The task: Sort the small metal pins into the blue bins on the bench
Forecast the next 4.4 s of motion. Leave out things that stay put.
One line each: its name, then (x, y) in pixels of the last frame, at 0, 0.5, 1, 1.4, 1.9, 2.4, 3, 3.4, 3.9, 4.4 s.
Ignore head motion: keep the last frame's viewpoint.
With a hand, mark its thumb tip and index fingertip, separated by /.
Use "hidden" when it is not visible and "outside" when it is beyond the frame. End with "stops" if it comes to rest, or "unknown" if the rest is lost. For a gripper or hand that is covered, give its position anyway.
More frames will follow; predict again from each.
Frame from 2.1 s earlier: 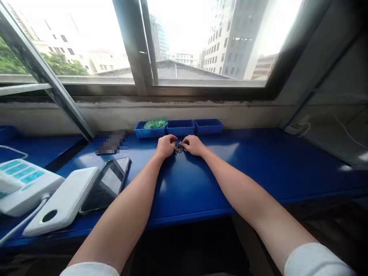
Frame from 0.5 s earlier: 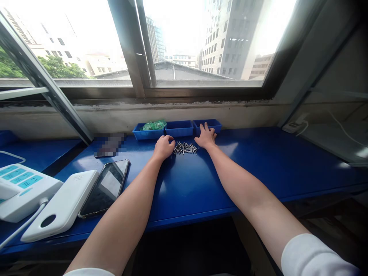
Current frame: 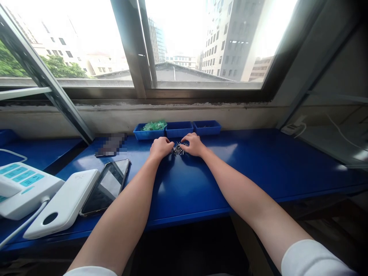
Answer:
small metal pin: hidden hidden hidden (180, 140) (180, 139) (186, 128) hidden hidden hidden hidden
left hand: (171, 144)/(170, 146) (170, 146)/(170, 147) (172, 144)/(171, 148) (179, 141)/(180, 140) (179, 140)/(179, 143) (173, 135)/(172, 136) (174, 141)/(172, 141) (175, 142)/(173, 142) (178, 143)/(175, 142) (180, 144)/(176, 140)
right hand: (181, 145)/(181, 144) (174, 154)/(176, 151) (177, 148)/(176, 149) (182, 140)/(181, 143) (181, 135)/(185, 144) (189, 132)/(188, 129) (197, 136)/(201, 125) (199, 133)/(198, 132) (197, 134)/(200, 128) (197, 136)/(195, 131)

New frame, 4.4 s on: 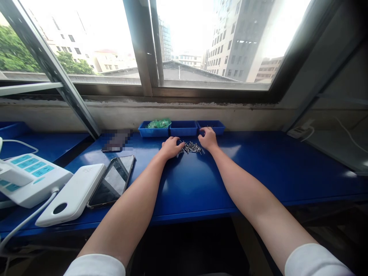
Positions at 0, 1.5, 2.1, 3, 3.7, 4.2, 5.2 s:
left hand: (185, 142)/(180, 139) (189, 144)/(188, 136) (185, 139)/(186, 138) (182, 141)/(180, 137) (192, 149)/(186, 141) (192, 153)/(189, 145) (186, 140)/(188, 139)
right hand: (201, 136)/(200, 130) (188, 138)/(188, 128) (185, 133)/(191, 139) (201, 135)/(206, 123) (192, 140)/(194, 137) (190, 146)/(189, 146) (186, 135)/(188, 135)

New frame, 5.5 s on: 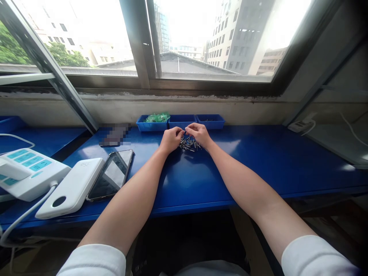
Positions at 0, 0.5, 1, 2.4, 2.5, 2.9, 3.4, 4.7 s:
small metal pin: (185, 130) (188, 122) hidden hidden hidden hidden hidden hidden
left hand: (184, 132)/(185, 134) (182, 133)/(179, 127) (182, 137)/(180, 131) (191, 148)/(187, 140) (191, 146)/(188, 135) (184, 134)/(187, 134) (183, 132)/(184, 138) (183, 135)/(182, 133)
right hand: (186, 128)/(187, 131) (188, 129)/(189, 123) (189, 135)/(192, 120) (187, 135)/(185, 138) (188, 133)/(185, 135) (189, 129)/(188, 136) (186, 131)/(186, 136) (191, 136)/(192, 120)

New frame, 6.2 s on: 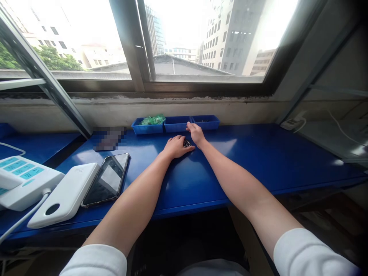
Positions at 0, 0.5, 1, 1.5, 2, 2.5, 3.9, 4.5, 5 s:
left hand: (193, 148)/(186, 139) (190, 145)/(183, 137) (190, 143)/(183, 132) (180, 133)/(182, 133) (178, 131)/(180, 134) (177, 132)/(177, 133) (189, 148)/(183, 139) (189, 148)/(184, 139) (183, 137)/(184, 133)
right hand: (188, 123)/(185, 127) (184, 140)/(182, 140) (185, 133)/(185, 134) (182, 132)/(182, 131) (184, 131)/(182, 132) (182, 129)/(188, 120) (184, 141)/(185, 141) (184, 140)/(184, 141) (183, 131)/(185, 139)

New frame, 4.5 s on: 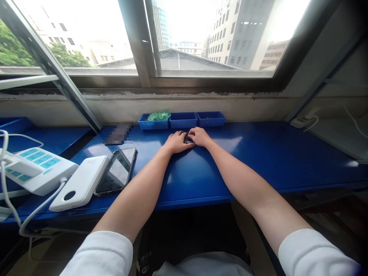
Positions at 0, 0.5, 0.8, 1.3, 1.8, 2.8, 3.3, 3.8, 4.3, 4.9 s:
left hand: (194, 145)/(189, 135) (188, 133)/(189, 129) (185, 131)/(187, 132) (187, 132)/(183, 125) (190, 136)/(183, 131) (194, 144)/(188, 137) (193, 144)/(188, 133) (184, 132)/(188, 130) (182, 129)/(185, 129) (190, 137)/(184, 133)
right hand: (189, 136)/(189, 137) (188, 127)/(190, 135) (186, 128)/(187, 131) (190, 126)/(189, 125) (190, 131)/(192, 118) (190, 137)/(190, 137) (188, 134)/(188, 136) (187, 130)/(186, 132) (187, 129)/(186, 129) (184, 130)/(190, 118)

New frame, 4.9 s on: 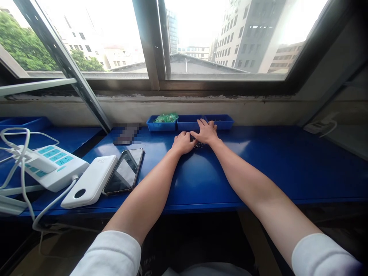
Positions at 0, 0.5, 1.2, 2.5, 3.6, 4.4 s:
left hand: (198, 139)/(192, 135) (201, 141)/(193, 136) (203, 146)/(195, 133) (202, 143)/(194, 132) (195, 133)/(192, 130) (199, 139)/(192, 135)
right hand: (191, 132)/(197, 120) (193, 131)/(200, 120) (193, 129)/(196, 133) (197, 130)/(198, 129) (200, 126)/(197, 128) (205, 129)/(210, 118)

